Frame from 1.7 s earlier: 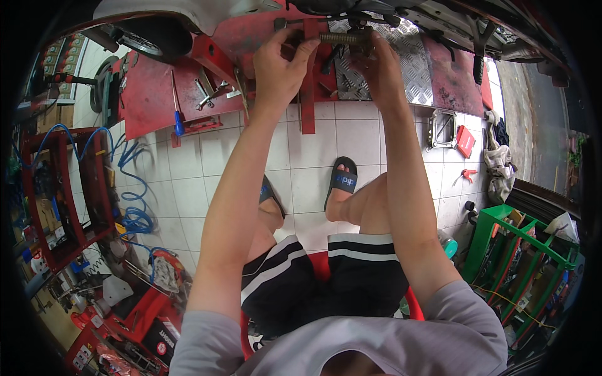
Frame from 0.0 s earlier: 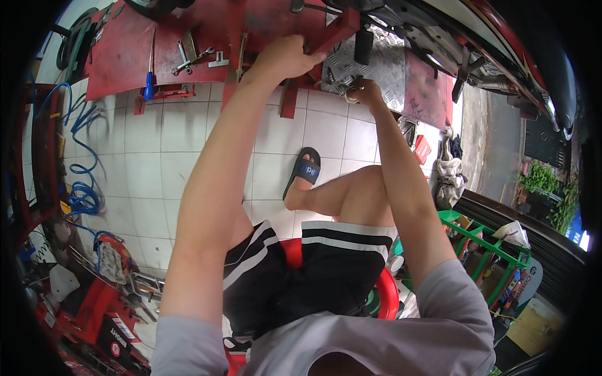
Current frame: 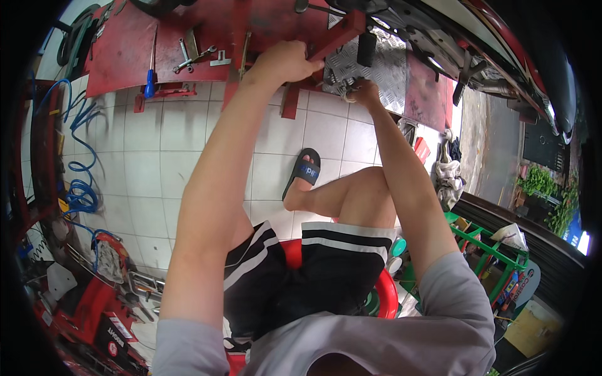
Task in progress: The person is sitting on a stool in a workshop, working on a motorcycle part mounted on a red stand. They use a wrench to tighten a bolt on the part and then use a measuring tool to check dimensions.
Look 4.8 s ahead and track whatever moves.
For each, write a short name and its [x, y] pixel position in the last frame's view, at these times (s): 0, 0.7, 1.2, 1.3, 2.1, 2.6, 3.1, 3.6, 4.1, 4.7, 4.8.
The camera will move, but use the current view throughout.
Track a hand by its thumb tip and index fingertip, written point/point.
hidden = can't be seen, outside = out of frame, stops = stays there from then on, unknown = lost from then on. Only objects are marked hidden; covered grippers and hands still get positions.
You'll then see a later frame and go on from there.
large threaded brass bolt: [352, 90] [341, 90] [365, 87] stops
left hand: [319, 62]/[299, 58] [285, 62]/[282, 55] [305, 59]/[299, 52] [301, 60]/[295, 54] [301, 74]/[293, 53] [305, 76]/[305, 55] stops
right hand: [346, 96]/[351, 87] [332, 79]/[329, 74] [323, 58]/[321, 52] [317, 56]/[315, 50] [314, 53]/[313, 47] [316, 52]/[314, 50] [322, 48]/[314, 50] [318, 54]/[312, 49] [330, 49]/[318, 43] stops

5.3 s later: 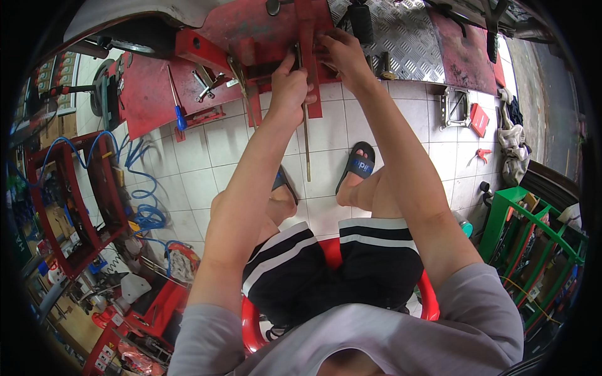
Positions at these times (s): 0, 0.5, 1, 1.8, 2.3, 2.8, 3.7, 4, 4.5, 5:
curved flat brass bar: [306, 120] [305, 119] [306, 119] [306, 120] [305, 120] [306, 120] [298, 117] [291, 120] [268, 144] [269, 193]
small metal pin bolt: hidden hidden hidden hidden hidden hidden [290, 47] [287, 47] [296, 49] [312, 77]
right hand: [321, 37]/[315, 33] [312, 45]/[314, 34] [314, 44]/[314, 35] [313, 44]/[314, 36] [314, 44]/[312, 41] [312, 42]/[312, 36] [372, 55]/[366, 58] [366, 55]/[362, 60] [337, 55]/[327, 70] [314, 53]/[300, 69]

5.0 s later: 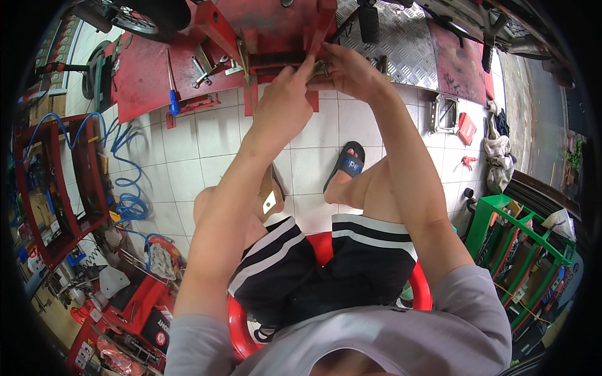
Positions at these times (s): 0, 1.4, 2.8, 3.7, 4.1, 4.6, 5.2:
curved flat brass bar: [267, 179] [269, 174] [274, 164] [281, 147] [197, 128] [192, 78] [204, 68]
small metal pin bolt: [320, 69] [360, 47] [375, 62] [372, 63] hidden hidden hidden
left hand: [301, 91]/[313, 55] [295, 99]/[291, 65] [294, 91]/[293, 78] [288, 95]/[284, 99] [176, 85]/[183, 95] [172, 95]/[179, 91] [226, 76]/[240, 83]
right hand: [325, 46]/[309, 59] [351, 48]/[351, 40] [364, 67]/[369, 67] [369, 66]/[369, 65] [320, 94]/[325, 88] [292, 139]/[293, 129] [298, 122]/[298, 114]

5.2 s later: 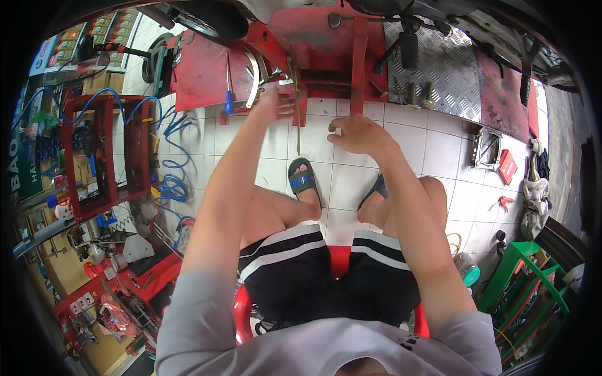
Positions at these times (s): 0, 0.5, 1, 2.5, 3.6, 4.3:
curved flat brass bar: [298, 105] [319, 115] [303, 119] [301, 124] [300, 122] [307, 120]
left hand: [267, 89]/[280, 97] [314, 103]/[324, 109] [297, 104]/[298, 108] [304, 94]/[310, 99] [308, 95]/[311, 103] [303, 84]/[315, 89]
right hand: [327, 140]/[329, 132] [322, 121]/[324, 106] [302, 127]/[307, 100] [309, 114]/[315, 100] [309, 110]/[315, 100] [317, 97]/[316, 96]

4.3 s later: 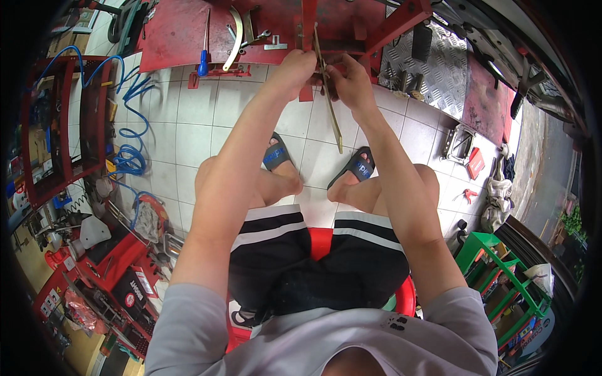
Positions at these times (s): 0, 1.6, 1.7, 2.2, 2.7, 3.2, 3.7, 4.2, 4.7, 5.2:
curved flat brass bar: [327, 89] [305, 41] [305, 45] [303, 83] [324, 88] [330, 90] [323, 90] [329, 90] stops
left hand: [317, 52]/[327, 59] [385, 74]/[379, 79] [384, 72]/[374, 76] [297, 64]/[304, 65] [325, 81]/[332, 70] [327, 79]/[323, 66] [326, 62]/[319, 66] [319, 70]/[326, 67] [322, 77]/[330, 67] [323, 76]/[327, 70]
right hand: [329, 68]/[327, 67] [285, 75]/[282, 69] [281, 72]/[285, 64] [314, 64]/[315, 63] [325, 71]/[324, 62] [334, 65]/[329, 67] [328, 65]/[323, 68] [331, 65]/[326, 68] [344, 57]/[330, 60] [348, 55]/[331, 58]

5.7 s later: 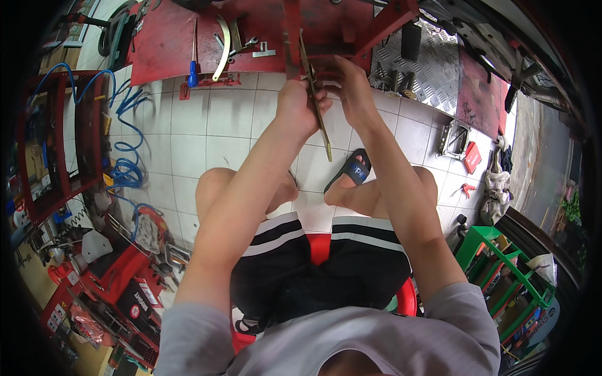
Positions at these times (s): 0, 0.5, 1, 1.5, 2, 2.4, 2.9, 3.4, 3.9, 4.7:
right hand: [338, 58]/[320, 62] [334, 57]/[316, 58] [327, 65]/[317, 56] [330, 63]/[320, 57] [330, 64]/[320, 61] [330, 63]/[319, 60] [334, 63]/[325, 57] [319, 71]/[314, 75] stops

